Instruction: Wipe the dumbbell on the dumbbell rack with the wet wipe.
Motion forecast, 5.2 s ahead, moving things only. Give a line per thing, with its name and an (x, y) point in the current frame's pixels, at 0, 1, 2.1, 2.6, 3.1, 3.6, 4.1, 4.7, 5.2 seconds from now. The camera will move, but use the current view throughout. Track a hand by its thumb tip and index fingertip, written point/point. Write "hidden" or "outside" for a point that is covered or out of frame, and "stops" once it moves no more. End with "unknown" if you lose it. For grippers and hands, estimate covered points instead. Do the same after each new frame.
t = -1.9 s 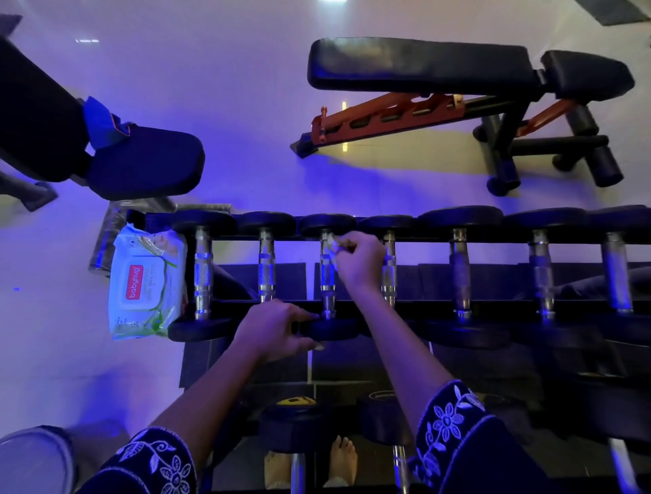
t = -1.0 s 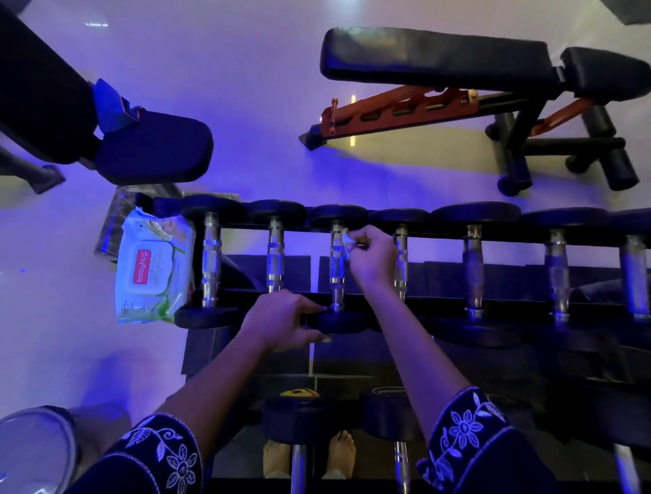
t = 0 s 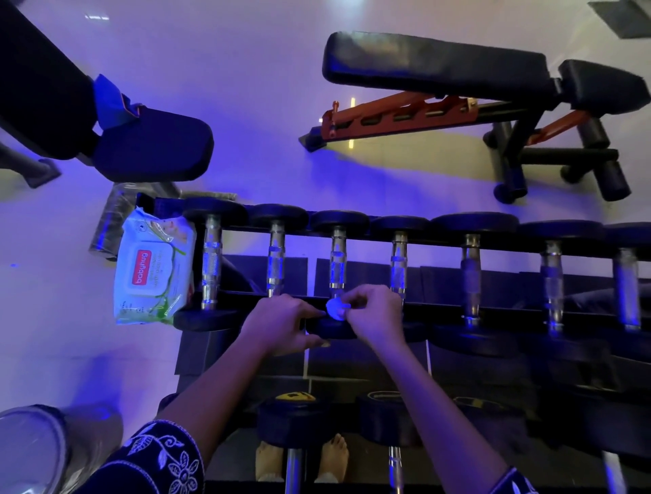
crumpled white wet wipe: (337, 309) hidden (336, 253) (335, 248) (349, 260) (359, 281) (408, 264) (400, 248) (392, 245)
left hand: (328, 337)/(326, 304) (328, 339)/(323, 313) (335, 339)/(337, 340) (340, 334)/(341, 316) (340, 335)/(342, 314) (342, 337)/(342, 312) (392, 340)/(397, 314) (388, 335)/(396, 309) (381, 332)/(388, 302)
right hand: (343, 310)/(341, 298) (333, 286)/(328, 288) (344, 259)/(337, 248) (351, 259)/(339, 254) (359, 268)/(347, 265) (368, 285)/(356, 272) (417, 263)/(414, 255) (411, 257)/(404, 255) (400, 250)/(397, 250)

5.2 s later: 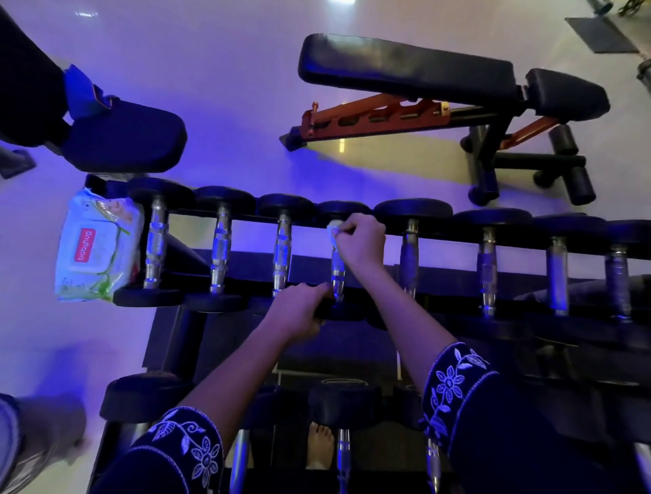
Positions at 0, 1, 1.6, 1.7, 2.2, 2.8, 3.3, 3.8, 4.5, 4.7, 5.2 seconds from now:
crumpled white wet wipe: (335, 229) (340, 242) (339, 238) (339, 254) (337, 268) (352, 245) (351, 247) (331, 265) (340, 242) (333, 270) (335, 282)
left hand: (321, 313)/(331, 284) (335, 329)/(343, 302) (326, 319)/(337, 299) (327, 319)/(336, 301) (323, 322)/(328, 292) (324, 320)/(327, 290) (324, 320)/(328, 290) (324, 319)/(327, 290) (326, 321)/(330, 293) stops
right hand: (342, 234)/(339, 234) (344, 242)/(344, 242) (343, 238)/(344, 239) (343, 256)/(343, 257) (342, 270)/(343, 271) (354, 252)/(353, 241) (355, 256)/(352, 243) (334, 273)/(332, 264) (338, 241)/(340, 238) (336, 271)/(338, 265) (341, 288)/(339, 282)

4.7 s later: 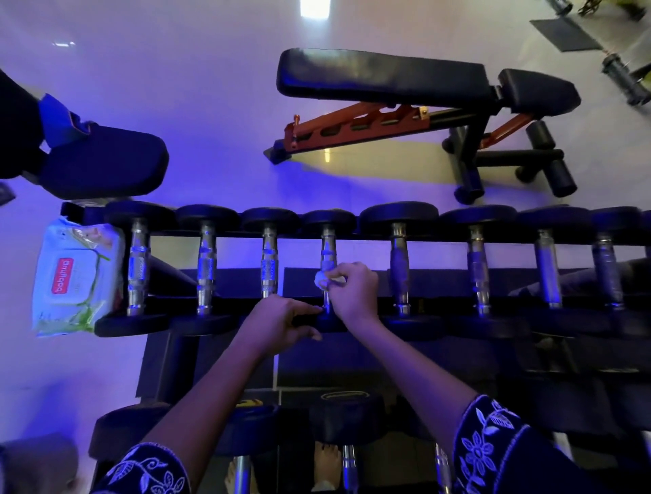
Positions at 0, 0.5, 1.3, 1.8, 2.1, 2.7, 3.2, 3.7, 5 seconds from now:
crumpled white wet wipe: (322, 280) (326, 293) (414, 291) (409, 293) (403, 287) (399, 285) (400, 278) (402, 272) (410, 250)
left hand: (320, 334)/(320, 304) (322, 334)/(319, 305) (397, 349)/(398, 308) (390, 335)/(401, 313) (388, 324)/(396, 317) (388, 322)/(392, 318) (390, 322)/(394, 316) (389, 325)/(392, 317) (390, 318)/(392, 315)
right hand: (325, 281)/(327, 275) (332, 298)/(329, 292) (418, 285)/(425, 276) (410, 291)/(412, 284) (409, 291)/(405, 281) (414, 292)/(401, 285) (414, 284)/(402, 275) (411, 277)/(404, 273) (416, 254)/(412, 247)

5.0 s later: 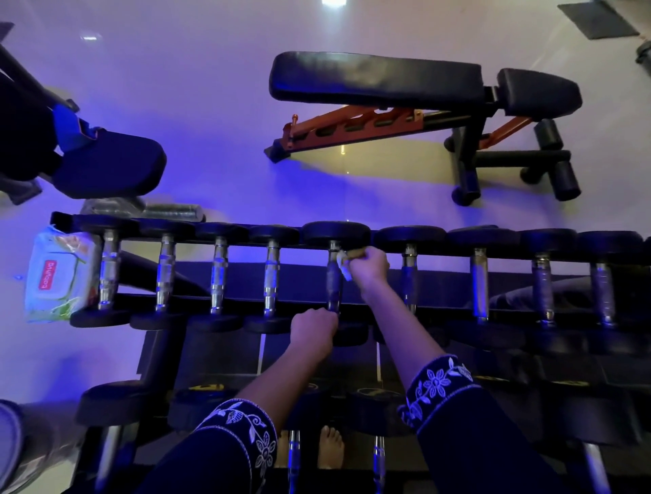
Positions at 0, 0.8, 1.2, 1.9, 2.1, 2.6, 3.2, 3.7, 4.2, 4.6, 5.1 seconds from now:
crumpled white wet wipe: (344, 264) (323, 275) (324, 281) (345, 311) (343, 311) (341, 314) (345, 282) (345, 284) (332, 311) (331, 313) (371, 311)
left hand: (318, 324)/(324, 321) (316, 328)/(319, 324) (313, 335)/(317, 324) (322, 345)/(336, 315) (322, 341)/(335, 312) (317, 349)/(330, 317) (311, 348)/(327, 319) (315, 345)/(330, 316) (314, 343)/(333, 318) (314, 343)/(332, 315) (312, 338)/(328, 321)
right hand: (350, 267)/(344, 261) (333, 270)/(330, 272) (331, 279)/(327, 278) (351, 306)/(347, 305) (346, 306)/(344, 304) (348, 309)/(349, 309) (351, 286)/(345, 280) (348, 285)/(344, 283) (336, 307)/(337, 306) (334, 313)/(335, 312) (376, 308)/(375, 307)

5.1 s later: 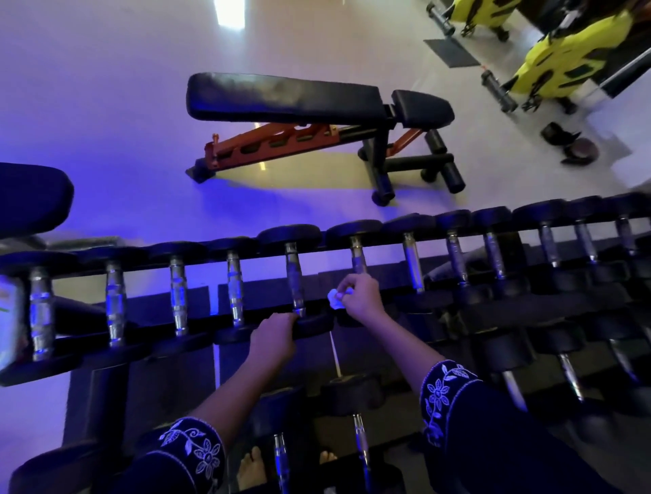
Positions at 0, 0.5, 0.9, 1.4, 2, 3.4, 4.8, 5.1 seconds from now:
crumpled white wet wipe: (336, 298) (374, 291) (369, 298) (369, 296) (362, 280) (362, 254) (358, 272) (357, 261)
left hand: (288, 335)/(298, 316) (374, 330)/(368, 304) (372, 328)/(370, 305) (365, 330)/(362, 302) (366, 328)/(359, 301) (363, 326)/(361, 301) (377, 324)/(379, 303) (361, 338)/(355, 310)
right hand: (339, 295)/(339, 294) (378, 288)/(378, 287) (369, 299)/(373, 295) (372, 294)/(372, 292) (367, 279)/(368, 280) (366, 258)/(364, 255) (358, 274)/(364, 269) (359, 260)/(360, 256)

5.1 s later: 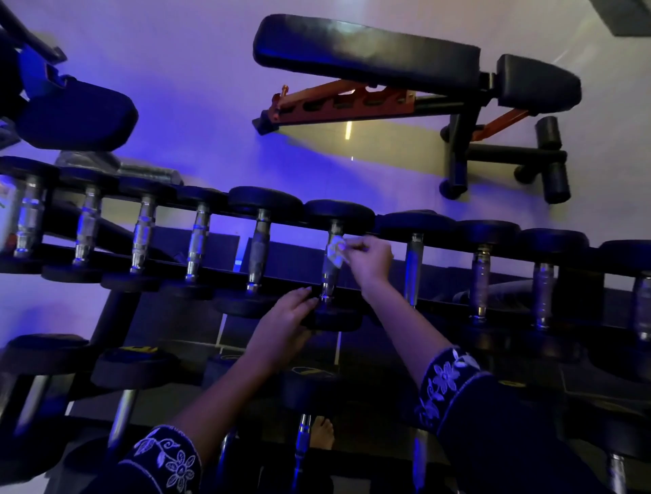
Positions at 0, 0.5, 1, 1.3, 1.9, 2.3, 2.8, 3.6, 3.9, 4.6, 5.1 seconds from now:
crumpled white wet wipe: (336, 251) (328, 252) (323, 252) (315, 275) (322, 271) (337, 250) (330, 289) (415, 276) (409, 298) (420, 255) (415, 279)
left hand: (308, 340)/(315, 306) (307, 332)/(314, 299) (306, 326)/(316, 294) (305, 326)/(312, 299) (305, 328)/(315, 295) (306, 330)/(318, 295) (304, 330)/(316, 296) (400, 342)/(400, 313) (400, 332)/(397, 319) (397, 333)/(398, 317) (394, 333)/(399, 313)
right hand: (338, 250)/(341, 247) (340, 255)/(335, 252) (332, 249)/(334, 255) (325, 266)/(323, 268) (327, 270)/(327, 273) (350, 254)/(345, 248) (338, 284)/(340, 281) (423, 277)/(422, 268) (412, 300)/(408, 297) (436, 259)/(426, 254) (423, 279)/(420, 273)

